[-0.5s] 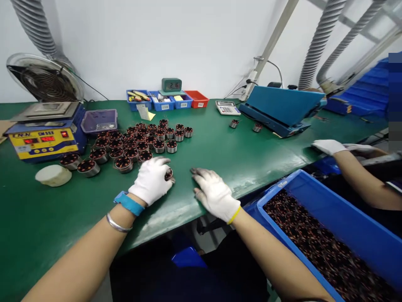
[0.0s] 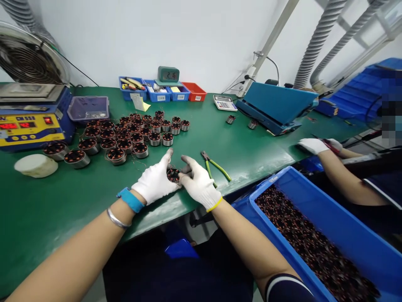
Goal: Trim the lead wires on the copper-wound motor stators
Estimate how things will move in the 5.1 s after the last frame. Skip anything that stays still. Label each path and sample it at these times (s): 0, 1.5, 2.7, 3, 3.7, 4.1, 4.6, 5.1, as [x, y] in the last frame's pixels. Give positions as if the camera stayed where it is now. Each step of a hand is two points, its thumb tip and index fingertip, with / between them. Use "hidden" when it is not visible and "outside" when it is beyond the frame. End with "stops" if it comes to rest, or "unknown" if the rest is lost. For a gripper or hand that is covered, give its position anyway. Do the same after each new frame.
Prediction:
left hand: [181, 181]/[169, 148] [175, 180]/[163, 171] [175, 184]/[173, 175] [177, 185]/[173, 175] [176, 181]/[173, 171] [183, 184]/[172, 173] stops
right hand: [180, 176]/[181, 157] [170, 191]/[173, 164] [173, 179]/[171, 172] [170, 174]/[172, 174] [170, 175]/[169, 174] [193, 164]/[193, 167] [172, 177]/[168, 176] [185, 178]/[187, 182]

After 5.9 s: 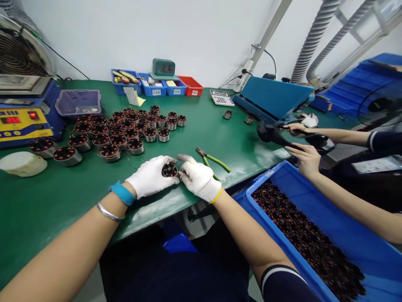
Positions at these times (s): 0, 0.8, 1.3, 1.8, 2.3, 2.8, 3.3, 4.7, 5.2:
copper-wound motor stator: [170, 171] [171, 171] [170, 170] [171, 168] [163, 171] [167, 173] [161, 177] [160, 176] [166, 175]
left hand: [178, 178]/[175, 164] [176, 178]/[176, 172] [176, 171]/[175, 173] [176, 169]/[177, 169] [170, 182]/[169, 165] [174, 166]/[171, 162] [165, 176]/[166, 161] [168, 191]/[163, 175] [174, 182]/[170, 171]
right hand: [180, 173]/[181, 173] [180, 168]/[183, 171] [178, 169]/[181, 171] [170, 186]/[172, 187] [177, 177]/[168, 168] [171, 173]/[168, 165] [169, 171]/[171, 172] [166, 181]/[165, 173] [175, 176]/[176, 176]

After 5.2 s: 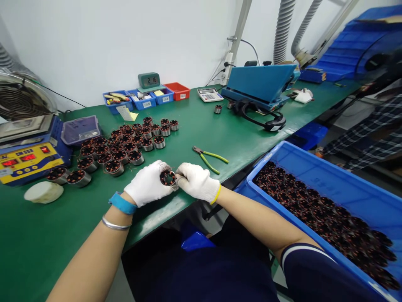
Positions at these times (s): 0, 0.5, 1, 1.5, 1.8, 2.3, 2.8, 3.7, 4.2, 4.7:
copper-wound motor stator: [168, 178] [172, 176] [175, 185] [182, 189] [184, 184] [187, 184] [186, 182] [182, 183] [178, 181] [178, 182]
left hand: [175, 183]/[171, 174] [173, 177]/[172, 165] [173, 159]/[185, 188] [176, 171]/[183, 174] [192, 190]/[184, 170] [191, 190]/[183, 164] [189, 172]/[190, 175] [190, 188]/[185, 174] [181, 189]/[178, 158] [186, 187]/[178, 159]
right hand: [176, 177]/[177, 178] [179, 175]/[182, 178] [185, 183]/[189, 184] [191, 185]/[195, 187] [194, 179]/[195, 182] [196, 179]/[198, 183] [198, 182]/[200, 187] [198, 185]/[198, 171] [195, 200]/[194, 199] [183, 151]/[181, 144]

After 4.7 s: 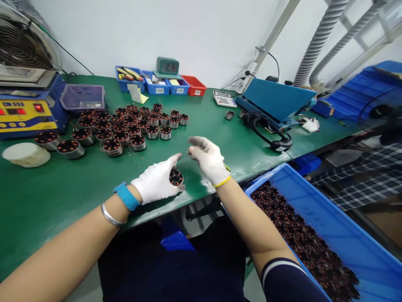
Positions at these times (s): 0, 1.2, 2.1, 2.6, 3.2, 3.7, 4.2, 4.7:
left hand: [184, 186]/[181, 154] [184, 185]/[182, 176] [186, 184]/[184, 173] [187, 184]/[185, 174] [186, 177]/[188, 172] [184, 178]/[185, 183] [191, 180]/[181, 160] [186, 188]/[178, 177]
right hand: [190, 148]/[189, 140] [195, 172]/[195, 165] [198, 167]/[197, 158] [201, 173]/[195, 172] [192, 170]/[189, 167] [196, 173]/[187, 162] [198, 179]/[193, 173] [188, 170]/[189, 172]

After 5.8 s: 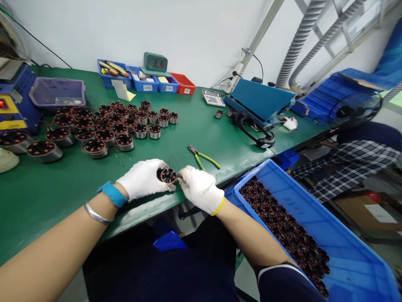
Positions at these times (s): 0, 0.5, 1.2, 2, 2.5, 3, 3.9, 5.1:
copper-wound motor stator: [168, 176] [170, 174] [180, 192] [175, 182] [172, 174] stops
left hand: [176, 186]/[167, 174] [175, 168]/[175, 176] [176, 184]/[162, 188] unknown
right hand: [181, 179]/[179, 177] [182, 174]/[181, 175] [190, 182]/[189, 185] [186, 176]/[185, 176] [177, 177]/[180, 176] [187, 170]/[188, 162] [180, 178]/[175, 166] [184, 178]/[184, 175]

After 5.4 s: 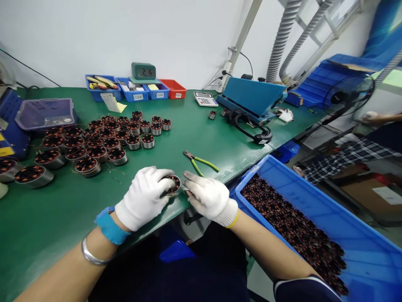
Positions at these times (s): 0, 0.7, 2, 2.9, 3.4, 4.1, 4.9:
copper-wound motor stator: [173, 185] [175, 188] [175, 189] [174, 191] [177, 184] [174, 198] [176, 184]
left hand: [169, 188]/[174, 185] [173, 191]/[176, 187] [174, 194]/[175, 191] [173, 196]/[173, 197] [177, 186]/[178, 182] [176, 177]/[179, 198] [177, 180]/[176, 181]
right hand: [189, 193]/[182, 182] [193, 199]/[184, 189] [188, 189]/[183, 182] [185, 189]/[183, 188] [189, 183]/[190, 186] [187, 193]/[188, 196] [187, 188]/[189, 190]

